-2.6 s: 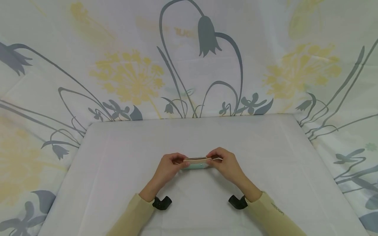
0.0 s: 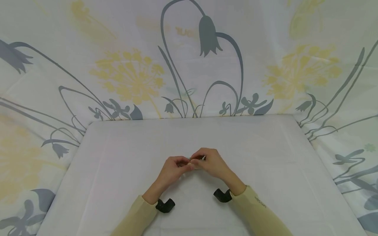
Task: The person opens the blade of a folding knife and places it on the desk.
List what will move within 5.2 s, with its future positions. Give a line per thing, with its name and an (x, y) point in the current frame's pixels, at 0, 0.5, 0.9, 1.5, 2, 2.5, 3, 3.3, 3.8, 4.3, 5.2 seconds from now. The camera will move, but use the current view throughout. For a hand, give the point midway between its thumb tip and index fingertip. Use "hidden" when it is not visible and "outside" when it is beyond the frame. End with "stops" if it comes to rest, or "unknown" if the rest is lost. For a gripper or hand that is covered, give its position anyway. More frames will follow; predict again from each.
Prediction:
peach-handled folding knife: (194, 165) (195, 166) (197, 166) (197, 162) (197, 159) (197, 157) (198, 157) (197, 152) (197, 150) (197, 151) (197, 154)
left hand: (195, 164) (194, 164) (192, 163) (188, 159) (186, 157) (188, 160) (187, 158) (184, 152) (182, 148) (182, 150) (183, 152)
right hand: (192, 161) (197, 153) (205, 148) (214, 145) (221, 146) (224, 145) (224, 146) (222, 146) (220, 147) (220, 149) (220, 151)

